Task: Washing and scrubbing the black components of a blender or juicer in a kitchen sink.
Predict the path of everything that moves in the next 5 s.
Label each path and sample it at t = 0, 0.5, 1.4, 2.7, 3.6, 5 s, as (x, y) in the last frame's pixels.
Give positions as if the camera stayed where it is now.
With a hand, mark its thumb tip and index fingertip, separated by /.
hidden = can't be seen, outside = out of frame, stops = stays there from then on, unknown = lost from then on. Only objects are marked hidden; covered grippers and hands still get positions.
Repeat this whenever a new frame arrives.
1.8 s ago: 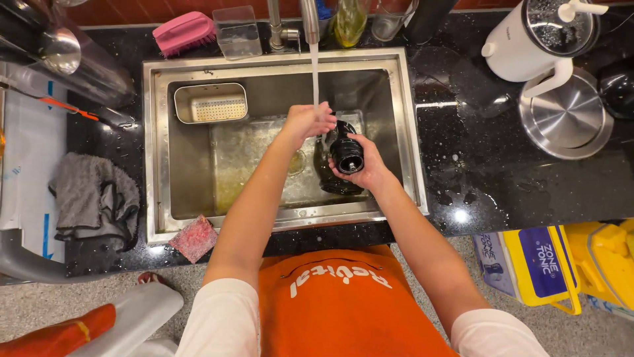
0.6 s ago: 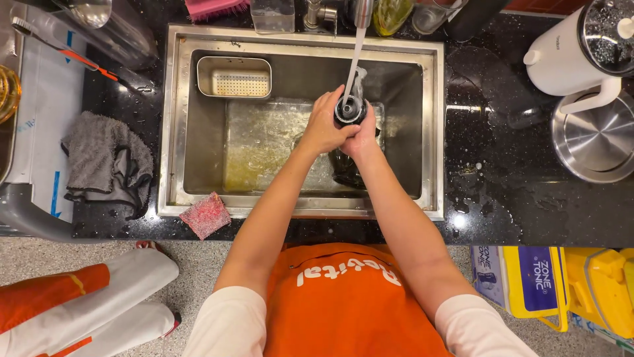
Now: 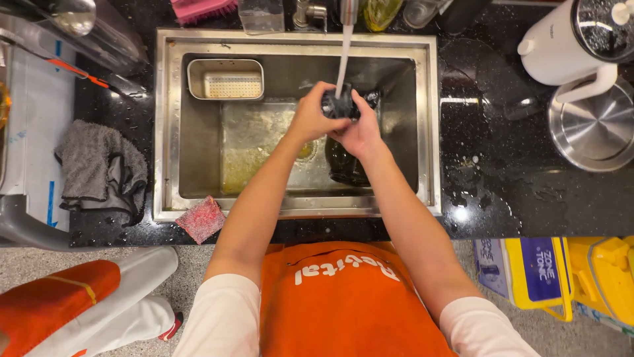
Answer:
black juicer auger: (340, 104) (349, 106) (329, 108) (338, 109) (379, 156) (161, 177)
left hand: (347, 121)/(335, 90) (328, 84)/(336, 95) (341, 105)/(316, 82) (332, 99)/(330, 93) (337, 23)/(345, 30) (250, 199)/(218, 160)
right hand: (357, 92)/(338, 97) (370, 82)/(361, 89) (348, 83)/(327, 89) (361, 87)/(349, 93) (389, 131)/(366, 131) (232, 146)/(237, 149)

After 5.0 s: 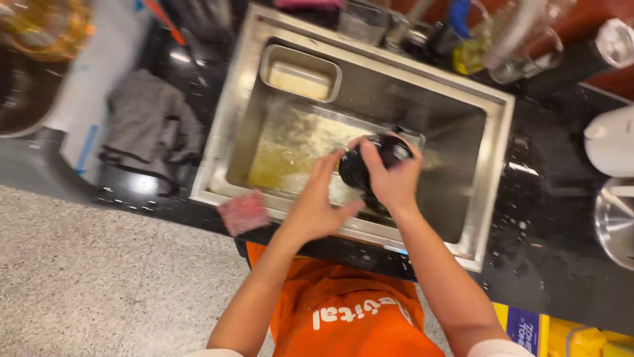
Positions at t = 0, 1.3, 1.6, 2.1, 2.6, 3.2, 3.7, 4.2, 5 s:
black juicer auger: (372, 161) outside outside outside outside hidden hidden hidden hidden
dark juicer feed hopper: (376, 198) (376, 198) (376, 198) (376, 198) (376, 198) (376, 198) (396, 169) (389, 168) (439, 168)
left hand: (355, 198)/(337, 151) outside outside (5, 117)/outside (157, 220)/(154, 210) (330, 224)/(333, 221) (358, 200)/(359, 195) (348, 203)/(348, 200) (426, 142)/(424, 139)
right hand: (365, 143)/(365, 147) outside outside/(25, 106) (0, 174)/(11, 146) (171, 221)/(168, 220) (370, 224)/(367, 221) (390, 180)/(404, 181) (387, 170)/(382, 179) (452, 161)/(428, 156)

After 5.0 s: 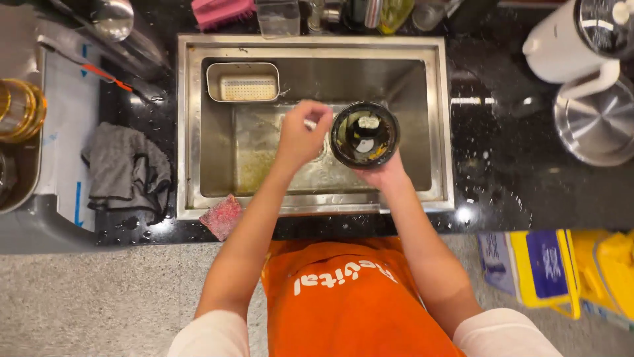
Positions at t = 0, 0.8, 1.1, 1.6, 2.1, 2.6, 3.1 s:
dark juicer feed hopper: (365, 136) (339, 102) (335, 102) (328, 99) (335, 94) (341, 106) (335, 124)
left hand: (329, 115)/(328, 111) (334, 58)/(348, 40) (324, 90)/(333, 81) (289, 162)/(296, 154) (307, 163)/(315, 155) (311, 156)/(314, 147) (327, 133)/(307, 114)
right hand: (379, 125)/(354, 126) (354, 89)/(327, 92) (345, 93)/(324, 99) (344, 90)/(319, 97) (348, 87)/(325, 92) (352, 98)/(330, 100) (346, 115)/(327, 118)

